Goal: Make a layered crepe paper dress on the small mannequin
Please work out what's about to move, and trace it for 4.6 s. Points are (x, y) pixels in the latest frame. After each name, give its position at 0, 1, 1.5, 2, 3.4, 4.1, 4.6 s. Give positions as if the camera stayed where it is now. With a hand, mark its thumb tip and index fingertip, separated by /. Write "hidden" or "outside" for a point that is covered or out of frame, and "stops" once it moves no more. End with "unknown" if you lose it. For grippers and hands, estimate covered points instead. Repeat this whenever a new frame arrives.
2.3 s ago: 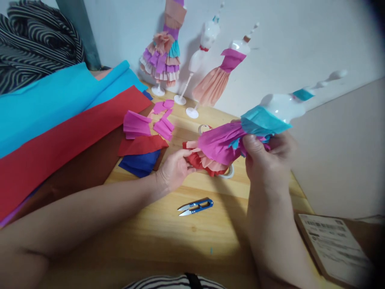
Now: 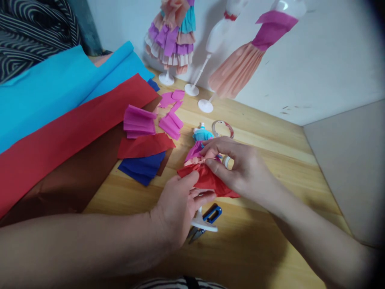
left hand: (199, 170)/(203, 165) (207, 171)/(211, 172) (207, 164)/(215, 166) (206, 170)/(209, 166) (201, 164)/(205, 162) (191, 158)/(192, 154) (195, 157)/(198, 153)
right hand: (209, 160)/(206, 165) (209, 157)/(210, 163) (209, 157)/(209, 164) (205, 164)/(200, 169) (220, 202)/(208, 171) (241, 192)/(230, 175) (235, 186)/(231, 177)

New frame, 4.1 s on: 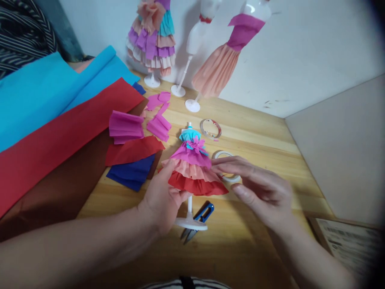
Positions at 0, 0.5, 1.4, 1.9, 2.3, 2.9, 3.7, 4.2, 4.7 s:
small mannequin in teal, magenta, peach and red paper dress: (191, 165) (193, 162) (199, 166) stops
left hand: (179, 160)/(181, 156) (182, 159)/(185, 155) (219, 186)/(210, 178) (213, 178)/(211, 193) (209, 175)/(212, 187) (214, 177)/(209, 184) (211, 175)/(209, 180) (214, 170)/(211, 167) (223, 176)/(212, 166)
right hand: (226, 190)/(213, 174) (222, 184)/(217, 176) (224, 167)/(226, 178) (217, 170)/(218, 181) (217, 167)/(221, 179) (219, 163)/(220, 172) (223, 166)/(228, 176) (226, 174)/(225, 180) (226, 173)/(225, 177)

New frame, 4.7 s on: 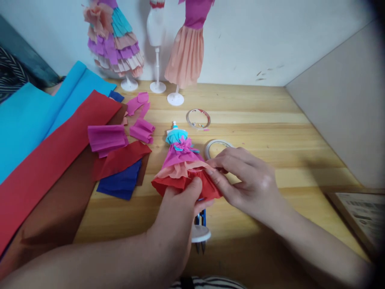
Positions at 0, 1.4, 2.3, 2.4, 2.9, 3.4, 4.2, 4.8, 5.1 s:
small mannequin in teal, magenta, peach and red paper dress: (181, 165) (187, 164) (187, 164) (188, 163) (189, 162) stops
left hand: (204, 172)/(197, 162) (176, 188)/(195, 161) (181, 178)/(193, 161) (182, 175)/(194, 160) (180, 167)/(193, 153) (180, 172)/(196, 158) (184, 178)/(196, 173) (190, 175)/(197, 173) (191, 176)/(197, 174)
right hand: (208, 168)/(207, 173) (212, 163)/(216, 173) (212, 159)/(217, 170) (211, 160)/(217, 171) (210, 168)/(208, 175) (209, 177)/(204, 183) (214, 179)/(209, 184) (221, 210)/(211, 165) (212, 185)/(202, 174)

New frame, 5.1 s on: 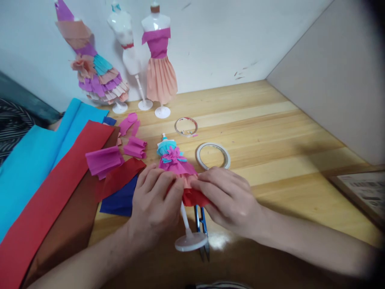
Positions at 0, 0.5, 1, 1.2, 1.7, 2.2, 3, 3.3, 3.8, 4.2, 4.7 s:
small mannequin in teal, magenta, peach and red paper dress: (177, 172) (177, 173) (177, 173) (177, 173) (179, 173) (177, 173) (175, 176) (174, 177) stops
left hand: (179, 186)/(184, 183) (168, 188)/(175, 169) (179, 186)/(184, 184) (180, 184)/(185, 182) (167, 192)/(178, 178) (164, 192)/(173, 182) (183, 236)/(187, 223) (178, 212)/(193, 243) (168, 191)/(176, 217) (172, 182)/(177, 204) (178, 182)/(178, 200)
right hand: (199, 191)/(188, 182) (201, 185)/(190, 176) (200, 189)/(189, 187) (201, 188)/(190, 189) (202, 192)/(192, 171) (204, 193)/(197, 192) (191, 194)/(187, 194) (185, 196)/(188, 195) (191, 188)/(192, 197) (195, 183)/(199, 193) (192, 187)/(190, 193)

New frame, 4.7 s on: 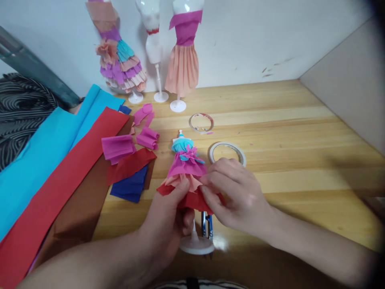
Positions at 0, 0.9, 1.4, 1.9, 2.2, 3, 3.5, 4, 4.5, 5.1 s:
right hand: (206, 183)/(203, 188) (204, 197)/(198, 201) (209, 192)/(200, 186) (206, 186)/(203, 193) (209, 178)/(209, 188) (214, 176)/(208, 181) (212, 183)/(210, 192) (210, 190)/(207, 199) (221, 179)/(233, 199) (218, 193)/(216, 201)

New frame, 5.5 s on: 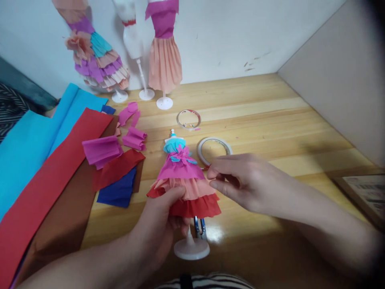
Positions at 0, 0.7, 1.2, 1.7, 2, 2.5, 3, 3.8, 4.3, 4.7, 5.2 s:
left hand: (187, 186)/(187, 196) (222, 212)/(208, 209) (225, 206)/(208, 212) (208, 199)/(203, 214) (212, 195)/(209, 210) (197, 184)/(203, 195) (197, 178)/(192, 182) (200, 191)/(200, 196) (194, 187)/(200, 197) (202, 194)/(205, 202) (202, 201)/(203, 207)
right hand: (213, 180)/(217, 190) (211, 186)/(216, 194) (218, 180)/(216, 189) (218, 173)/(220, 178) (215, 176)/(211, 179) (215, 172)/(215, 180) (196, 174)/(205, 180) (206, 186)/(207, 198) (214, 177)/(218, 187) (210, 196)/(220, 208) (213, 191)/(213, 202)

